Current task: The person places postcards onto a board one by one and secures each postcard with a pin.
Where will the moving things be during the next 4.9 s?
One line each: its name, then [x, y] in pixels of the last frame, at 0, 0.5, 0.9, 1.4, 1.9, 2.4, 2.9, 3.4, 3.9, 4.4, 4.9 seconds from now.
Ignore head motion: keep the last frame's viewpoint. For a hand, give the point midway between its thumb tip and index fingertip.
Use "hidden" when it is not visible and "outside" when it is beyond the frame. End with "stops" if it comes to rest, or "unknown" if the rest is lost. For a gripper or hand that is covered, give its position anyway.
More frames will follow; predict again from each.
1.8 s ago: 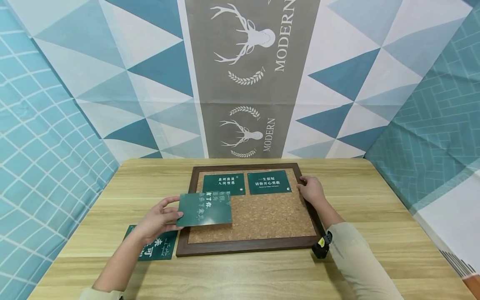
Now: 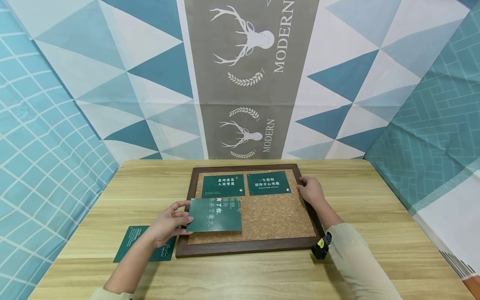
green postcard with columns of faded and white Chinese characters: [215, 214] [216, 216] [219, 217] [222, 218] stops
left hand: [185, 211] [187, 212] [190, 213] [194, 213] [198, 214] [198, 215] [198, 217] stops

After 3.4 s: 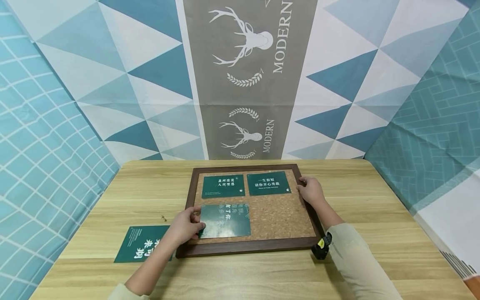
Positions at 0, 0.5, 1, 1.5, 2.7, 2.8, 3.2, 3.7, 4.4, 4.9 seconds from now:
left hand: [197, 219] [196, 219] [197, 218] [197, 219] [191, 219] [189, 218] [181, 217] [172, 214] [162, 212] [156, 214]

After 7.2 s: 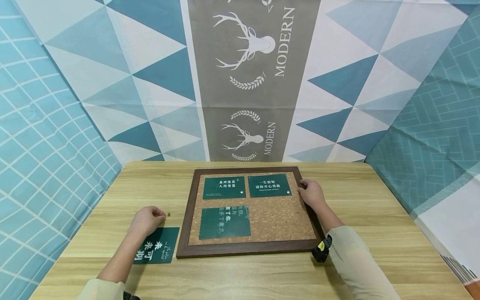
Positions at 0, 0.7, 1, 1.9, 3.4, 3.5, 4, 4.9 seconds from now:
small metal thumbtack: [165, 217] [167, 215] [168, 213] [173, 209] hidden hidden hidden hidden
left hand: [156, 220] [158, 219] [160, 217] [166, 209] [172, 207] [173, 207] [177, 208] [183, 210]
right hand: [297, 185] [297, 185] [297, 186] [296, 185] [266, 187] [264, 189] [255, 194] [238, 205]

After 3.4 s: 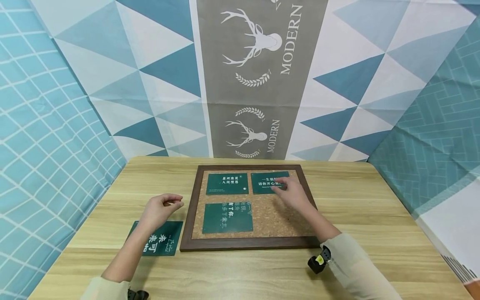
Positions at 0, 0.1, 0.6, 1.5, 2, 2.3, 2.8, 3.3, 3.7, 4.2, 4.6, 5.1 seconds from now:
left hand: [176, 202] [177, 202] [181, 203] [187, 205] [190, 206] [192, 206] [196, 207] [199, 208] [201, 208] stops
right hand: [269, 185] [267, 186] [258, 190] [241, 202] [235, 207] [232, 211] [229, 217] stops

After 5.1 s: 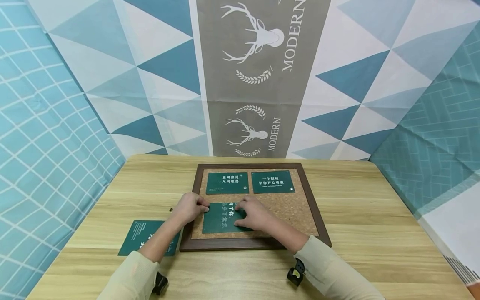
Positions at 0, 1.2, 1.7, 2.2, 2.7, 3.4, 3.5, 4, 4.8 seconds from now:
left hand: [203, 209] [203, 211] [203, 208] [203, 207] [202, 207] [202, 207] [202, 208] [194, 203] [188, 206]
right hand: [229, 219] [230, 219] [230, 219] [230, 219] [230, 219] [230, 219] [231, 219] [238, 210] [273, 193]

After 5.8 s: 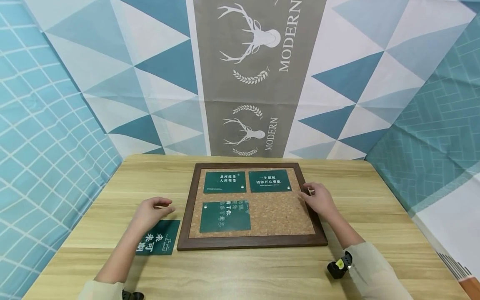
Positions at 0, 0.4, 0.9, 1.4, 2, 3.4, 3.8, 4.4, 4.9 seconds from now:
green postcard with four large white Chinese characters: [148, 238] [148, 238] [148, 238] [148, 238] [145, 238] [144, 235] [145, 234] [143, 231] [149, 224]
left hand: [166, 206] [154, 210] [141, 214] [135, 220] [130, 225] [125, 220] [126, 220] [126, 216] [128, 210]

